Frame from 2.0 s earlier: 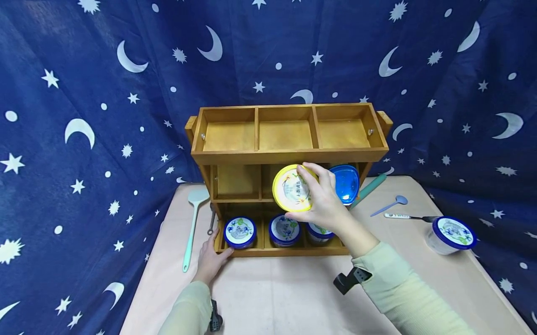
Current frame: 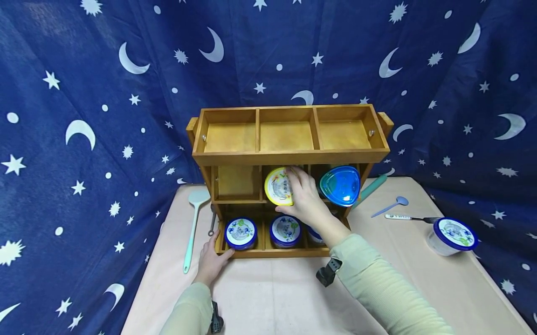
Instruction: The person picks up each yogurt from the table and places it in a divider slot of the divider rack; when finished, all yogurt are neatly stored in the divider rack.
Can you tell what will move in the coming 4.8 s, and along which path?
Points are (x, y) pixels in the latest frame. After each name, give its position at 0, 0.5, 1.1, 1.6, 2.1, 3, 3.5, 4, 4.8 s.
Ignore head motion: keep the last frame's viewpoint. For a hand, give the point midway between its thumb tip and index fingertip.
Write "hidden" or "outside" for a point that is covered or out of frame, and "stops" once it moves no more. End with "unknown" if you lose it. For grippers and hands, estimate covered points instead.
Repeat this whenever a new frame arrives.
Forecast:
right hand: (286, 191) (286, 190) (293, 198) (304, 202) (332, 198) (387, 186) (417, 186) (440, 195) (448, 219)

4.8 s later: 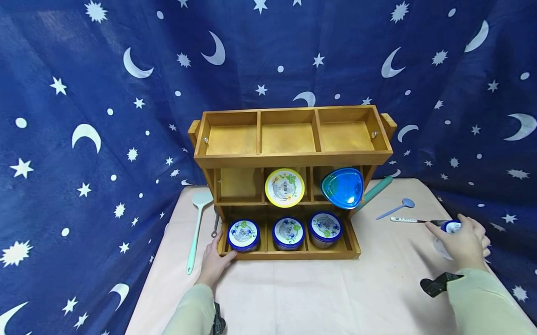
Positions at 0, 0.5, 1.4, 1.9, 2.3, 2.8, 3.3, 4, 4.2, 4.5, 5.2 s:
yogurt cup with blue lid: (453, 237) (455, 238) (458, 240) (452, 238) (447, 236) (441, 234) (435, 233) (420, 213) (417, 207) (409, 197) (411, 183)
right hand: (456, 222) (461, 234) (464, 239) unknown

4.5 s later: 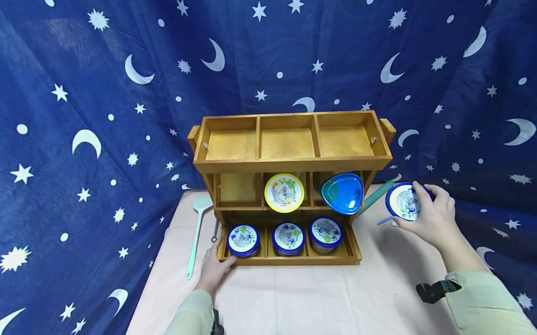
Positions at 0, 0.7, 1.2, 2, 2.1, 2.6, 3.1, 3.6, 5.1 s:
yogurt cup with blue lid: (408, 204) (410, 191) (404, 196) (364, 197) (355, 198) (317, 198) (276, 209) (252, 205) (234, 200)
right hand: (415, 203) (419, 191) (410, 195) (368, 198) (359, 198) (318, 201) (279, 214) (254, 210) (236, 203)

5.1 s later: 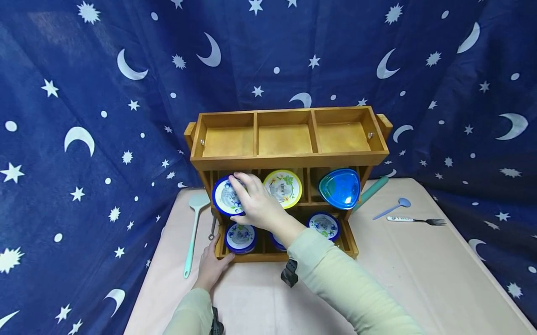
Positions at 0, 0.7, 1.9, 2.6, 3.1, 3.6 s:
right hand: (234, 200) (235, 197) (242, 198) (257, 209) (276, 207) (295, 207)

